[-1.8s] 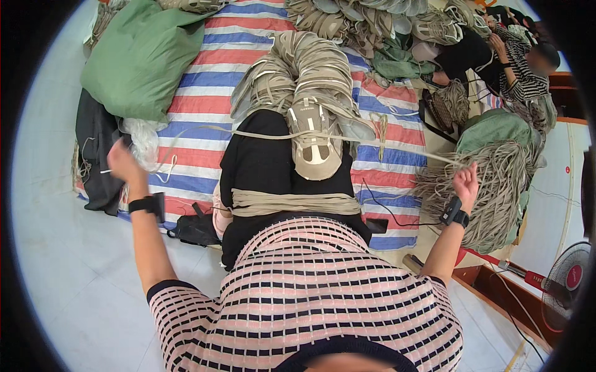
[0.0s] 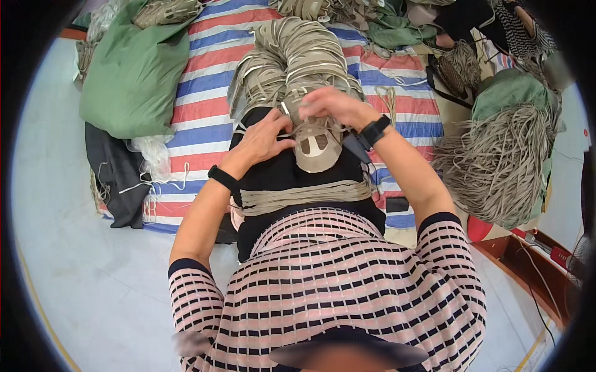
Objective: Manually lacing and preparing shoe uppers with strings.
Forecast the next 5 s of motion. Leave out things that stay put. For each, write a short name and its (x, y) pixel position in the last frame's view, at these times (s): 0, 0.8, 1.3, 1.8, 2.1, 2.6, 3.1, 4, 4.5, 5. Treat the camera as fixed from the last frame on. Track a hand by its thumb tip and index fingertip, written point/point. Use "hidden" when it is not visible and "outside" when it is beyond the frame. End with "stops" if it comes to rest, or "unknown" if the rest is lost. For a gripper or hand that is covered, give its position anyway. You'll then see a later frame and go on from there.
beige flat shoelace: (310, 128) (377, 108) (330, 117) (275, 117) (274, 121) (313, 128) (314, 128) (306, 120) (265, 117) (261, 114)
left hand: (288, 135)/(282, 132) (291, 125)/(290, 119) (313, 117)/(308, 112) (186, 103)/(192, 106) (187, 153)/(179, 164) (308, 113)/(304, 109) (310, 123)/(311, 113) (248, 107)/(248, 102) (84, 149)/(82, 145) (110, 142)/(115, 139)
right hand: (305, 111)/(304, 113) (526, 110)/(526, 103) (419, 89)/(410, 92) (329, 112)/(330, 112) (327, 116)/(330, 118) (323, 118)/(323, 127) (325, 118)/(324, 126) (343, 134)/(347, 116) (323, 159)/(330, 153) (325, 114)/(317, 110)

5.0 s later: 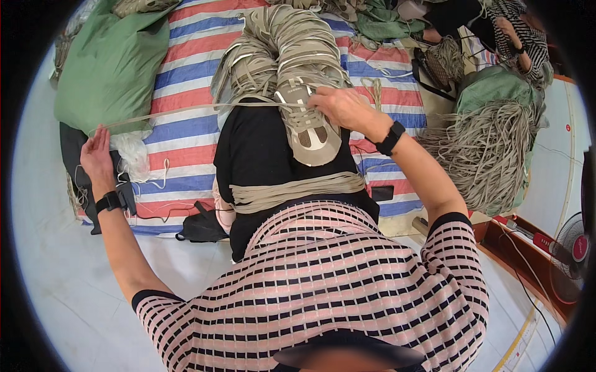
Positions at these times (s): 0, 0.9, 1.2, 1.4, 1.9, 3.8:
beige flat shoelace: (247, 104) (244, 105) (255, 108) (243, 106) (212, 88) (337, 94)
left hand: (87, 140)/(92, 137) (87, 111)/(87, 111) (62, 132)/(61, 132) (66, 130)/(67, 128) (43, 127)/(46, 114) (276, 118)/(275, 116)
right hand: (320, 105)/(312, 101) (324, 108)/(324, 103) (325, 114)/(327, 109) (315, 107)/(313, 100) (285, 106)/(294, 103) (524, 31)/(514, 18)

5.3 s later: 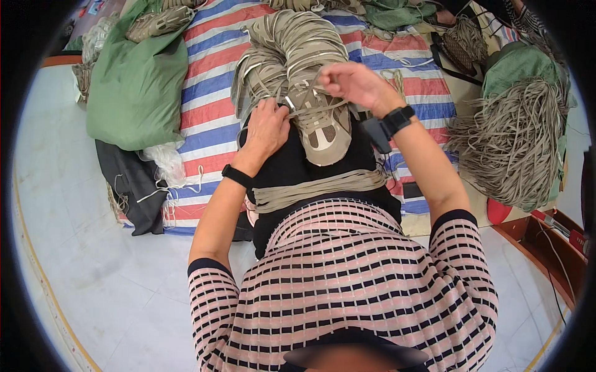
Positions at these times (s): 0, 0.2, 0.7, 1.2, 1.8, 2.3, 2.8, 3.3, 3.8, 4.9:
beige flat shoelace: (315, 110) (326, 104) (364, 91) (363, 89) (314, 112) (311, 116) (316, 115) (323, 117) (326, 121) (259, 103)
left hand: (287, 120)/(284, 116) (279, 105)/(279, 102) (298, 115)/(297, 119) (307, 105)/(309, 99) (185, 119)/(189, 127) (255, 119)/(253, 121) (308, 104)/(303, 98) (314, 104)/(315, 96) (315, 105)/(316, 97) (137, 111)/(134, 108)
right hand: (330, 72)/(324, 78) (398, 29)/(381, 24) (512, 60)/(502, 44) (516, 58)/(512, 54) (483, 128)/(475, 128) (351, 110)/(348, 111) (329, 101)/(329, 104) (328, 105)/(335, 109) (328, 106)/(336, 109) (323, 107)/(318, 85)

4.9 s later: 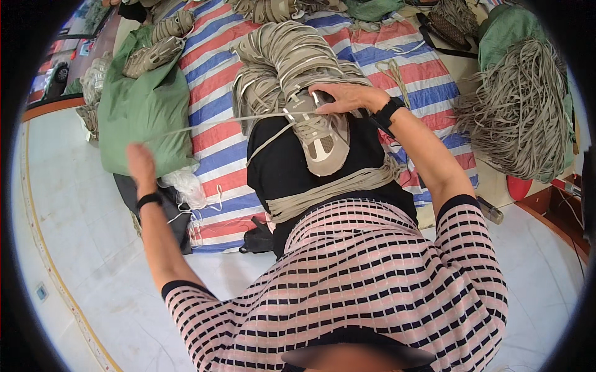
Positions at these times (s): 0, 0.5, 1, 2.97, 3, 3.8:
beige flat shoelace: (265, 116) (269, 120) (256, 113) (307, 122) stops
left hand: (149, 140)/(146, 138) (128, 170)/(134, 167) (87, 183)/(87, 178) (293, 115)/(292, 113) (294, 115)/(294, 113) (287, 118)/(289, 116)
right hand: (323, 112)/(316, 90) (326, 101)/(316, 93) (316, 111)/(312, 105) (323, 125)/(319, 120) (323, 126)/(320, 120) (325, 129)/(322, 125)

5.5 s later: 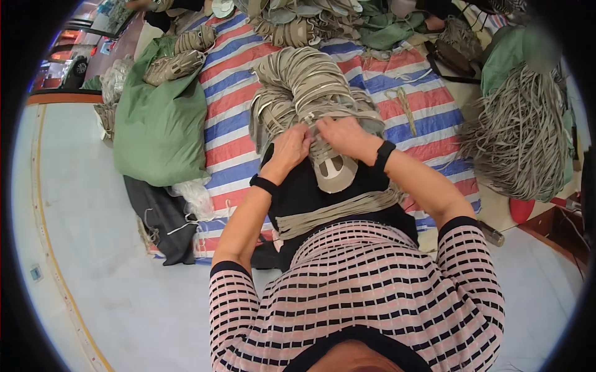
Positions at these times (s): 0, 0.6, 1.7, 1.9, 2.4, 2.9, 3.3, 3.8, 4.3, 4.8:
left hand: (311, 139)/(307, 138) (286, 132)/(283, 131) (303, 141)/(305, 140) (307, 141)/(306, 139) (311, 142)/(310, 135) (312, 144)/(311, 143) (312, 135)/(308, 132) (329, 142)/(326, 137) (359, 216)/(358, 210) (364, 218)/(361, 213)
right hand: (326, 132)/(327, 130) (382, 89)/(372, 89) (323, 127)/(324, 123) (325, 134)/(326, 129) (325, 132)/(319, 124) (324, 137)/(325, 136) (332, 123)/(337, 123) (329, 113)/(334, 114) (325, 122)/(322, 121) (333, 124)/(334, 123)

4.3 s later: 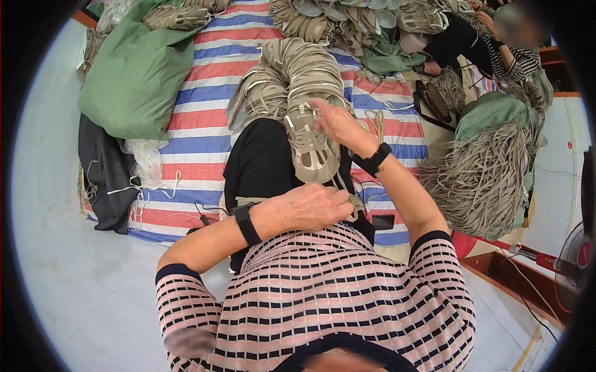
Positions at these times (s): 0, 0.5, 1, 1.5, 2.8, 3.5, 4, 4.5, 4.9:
beige flat shoelace: (317, 149) (316, 147) (318, 148) (318, 147) (299, 137) (302, 133) (285, 124) (268, 130) (261, 130)
beige shoe upper: (311, 145) (312, 146) (312, 147) (305, 142) (302, 150) (305, 146) (309, 144) (306, 149) (308, 159)
left hand: (335, 214)/(336, 207) (339, 217)/(339, 210) (345, 216)/(346, 210) (325, 185)/(334, 178) (289, 129)/(290, 125) (287, 128)/(293, 122) (204, 126)/(202, 123) (158, 161)/(157, 161) (185, 189)/(183, 190)
right hand: (317, 117)/(314, 116) (323, 123)/(323, 122) (318, 122)/(318, 121) (311, 125)/(309, 123) (302, 124)/(302, 124) (305, 123)/(303, 123) (310, 125)/(308, 123) (309, 127)/(305, 124) (293, 149)/(293, 146)

